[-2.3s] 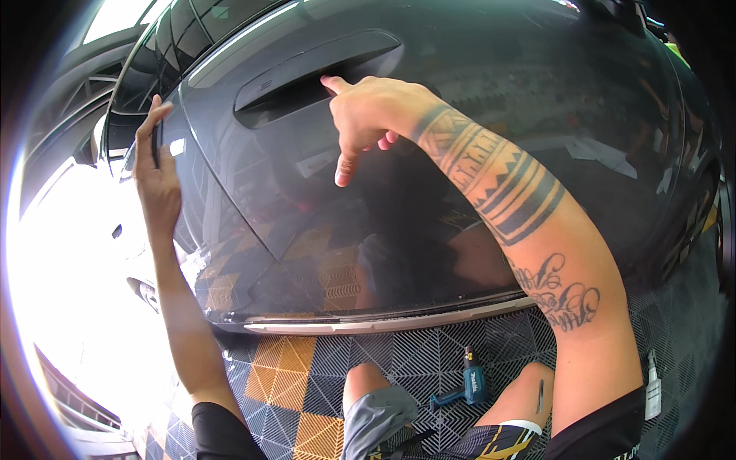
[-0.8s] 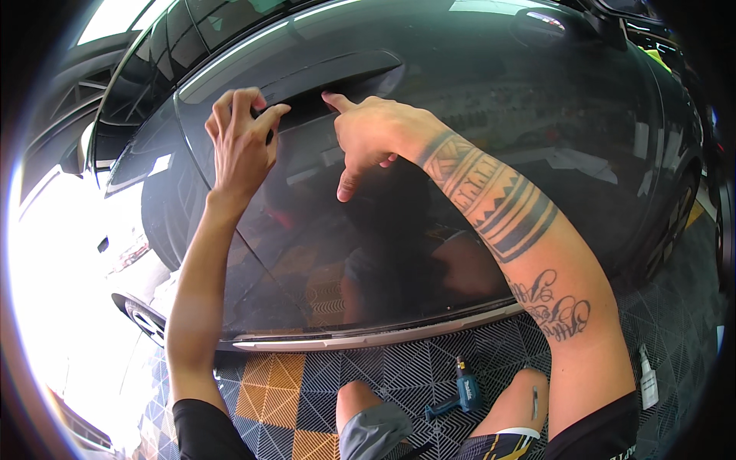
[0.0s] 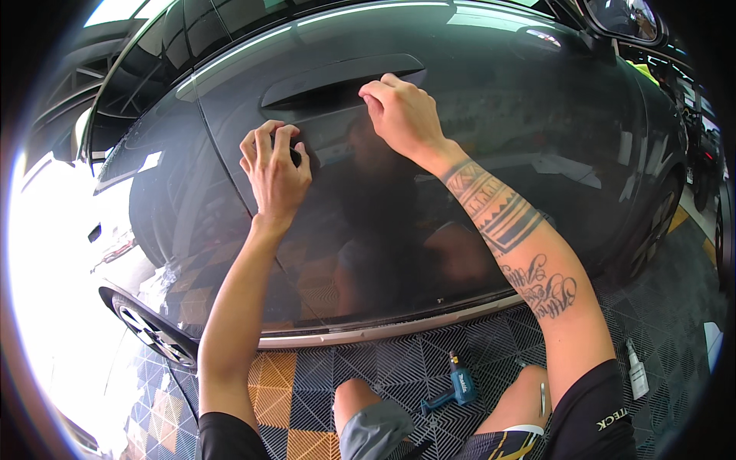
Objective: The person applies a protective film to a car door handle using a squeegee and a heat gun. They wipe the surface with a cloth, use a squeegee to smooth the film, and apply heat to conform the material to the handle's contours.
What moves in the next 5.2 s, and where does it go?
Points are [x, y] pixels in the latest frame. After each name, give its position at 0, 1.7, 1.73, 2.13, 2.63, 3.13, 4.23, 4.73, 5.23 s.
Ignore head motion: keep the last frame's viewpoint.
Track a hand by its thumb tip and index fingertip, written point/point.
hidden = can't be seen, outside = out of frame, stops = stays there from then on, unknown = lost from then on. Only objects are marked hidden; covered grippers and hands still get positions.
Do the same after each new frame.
small black squeegee: [292, 152] [318, 53] [320, 55] [322, 62] [224, 100] [293, 110] [309, 136] [343, 132] [340, 135]
left hand: [297, 147]/[295, 133] [330, 84]/[330, 82] [329, 84]/[331, 81] [317, 80]/[330, 74] [223, 97]/[231, 64] [285, 109]/[297, 97] [321, 148]/[325, 111] [349, 145]/[354, 108] [349, 150]/[352, 113]
right hand: [369, 95]/[365, 95] [380, 99]/[382, 104] [379, 100]/[382, 106] [370, 104]/[372, 109] [375, 104]/[375, 111] [370, 107]/[373, 112] [356, 100]/[348, 89] [369, 88]/[372, 90] [361, 90]/[374, 97]

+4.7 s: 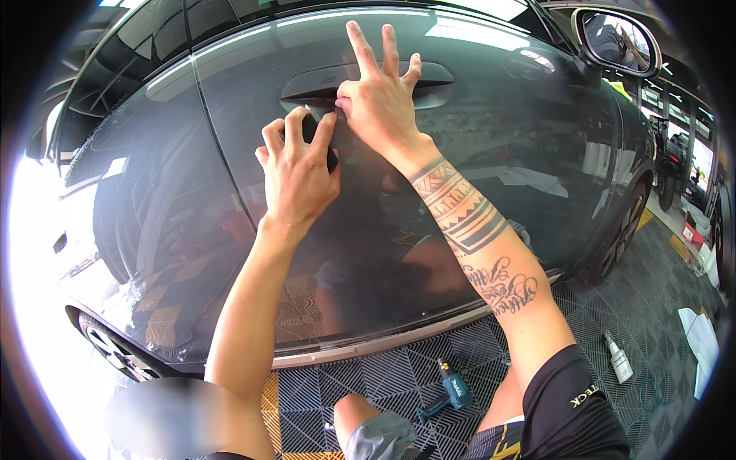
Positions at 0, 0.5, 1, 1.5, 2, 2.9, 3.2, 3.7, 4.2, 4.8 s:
small black squeegee: [319, 140] [316, 145] [310, 155] [280, 148] [284, 117] [264, 134] [296, 135] [219, 129] [284, 126] [148, 254]
left hand: [324, 154]/[331, 117] [324, 159]/[329, 122] [318, 166]/[324, 128] [269, 156]/[288, 130] [261, 122]/[277, 112] [252, 144]/[271, 121] [278, 139]/[295, 124] [211, 131]/[219, 124] [272, 133]/[274, 125] [159, 257]/[159, 213]
right hand: [345, 98]/[349, 100] [338, 101]/[350, 108] [335, 107]/[346, 114] [368, 130]/[359, 119] [347, 129]/[340, 119] [326, 140]/[328, 118] [325, 143]/[330, 126] [310, 150]/[314, 126] [316, 151]/[314, 127] [304, 156]/[310, 137]

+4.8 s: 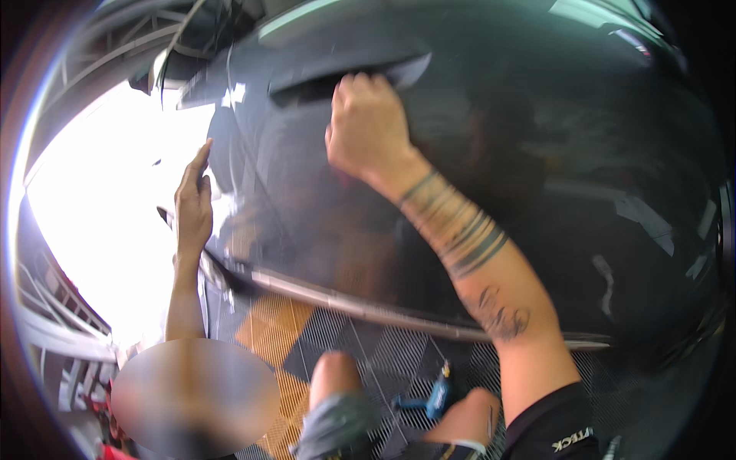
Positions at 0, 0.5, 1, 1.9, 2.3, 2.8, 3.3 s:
small black squeegee: [201, 178] [294, 388] [289, 384] [280, 378] stops
teal Makita heat gun: [438, 398] [438, 398] [438, 398] [351, 374] [198, 318] [172, 200] [178, 200]
left hand: [211, 181]/[216, 152] [314, 396]/[307, 374] [412, 412]/[414, 399] [352, 410]/[354, 408] [201, 383]/[233, 356] [155, 316]/[209, 270] [171, 305]/[226, 260]

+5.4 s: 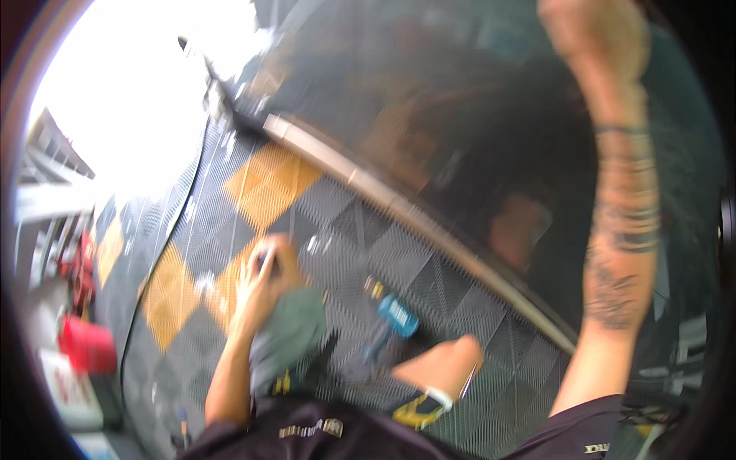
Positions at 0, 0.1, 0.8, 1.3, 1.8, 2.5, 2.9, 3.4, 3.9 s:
small black squeegee: [267, 263] [258, 267] outside outside hidden outside outside hidden hidden
left hand: [282, 286]/[274, 251] [257, 271]/[254, 251] outside outside unknown
right hand: outside outside outside outside outside outside outside [634, 43]/[636, 24] outside

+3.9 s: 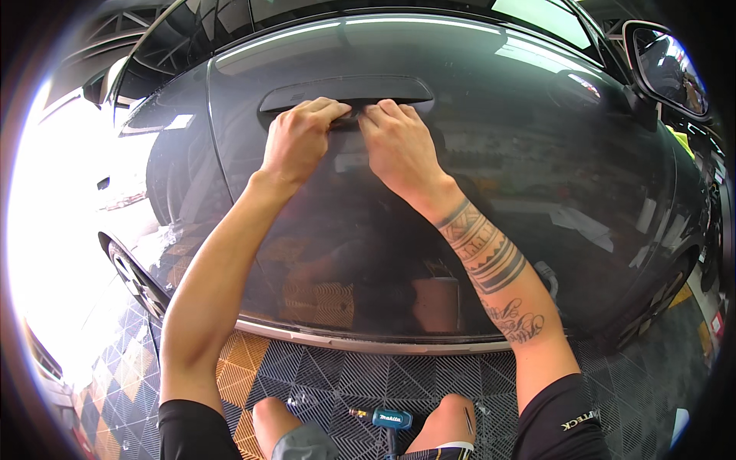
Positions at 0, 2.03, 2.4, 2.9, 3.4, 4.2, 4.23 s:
small black squeegee: [343, 120] hidden [288, 180] [304, 172] [305, 171] [286, 185] [273, 193]
gray microfiber cloth: [305, 444] [305, 437] [306, 439] [411, 180] [399, 230] [420, 206] [418, 207]
left hand: [328, 117]/[343, 104] [308, 190]/[354, 116] [293, 176]/[337, 107] [299, 168]/[339, 94] [299, 166]/[337, 93] [278, 178]/[318, 95] [271, 183]/[313, 97]
right hand: [371, 131]/[369, 127] [333, 436]/[338, 404] [337, 428]/[336, 422] [344, 141]/[351, 119] [420, 145]/[427, 112] [397, 143]/[400, 124] [395, 144]/[399, 125]

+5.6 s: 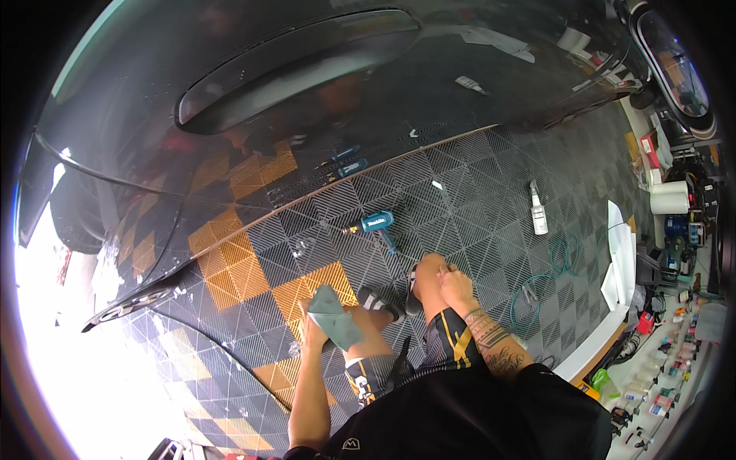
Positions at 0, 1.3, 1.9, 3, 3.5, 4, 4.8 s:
small black squeegee: hidden outside [407, 450] [209, 438] hidden hidden hidden
gray microfiber cloth: [333, 316] [384, 459] hidden [226, 391] hidden hidden hidden
slim metal utility knife: [446, 269] outside [392, 424] hidden hidden hidden hidden
left hand: [345, 314]/[329, 304] [382, 443]/[394, 450] [389, 431]/[400, 435] [208, 404]/[206, 373] unknown
right hand: [440, 275]/[444, 268] [394, 444]/[386, 446] [396, 414]/[386, 414] [227, 381]/[213, 365] unknown

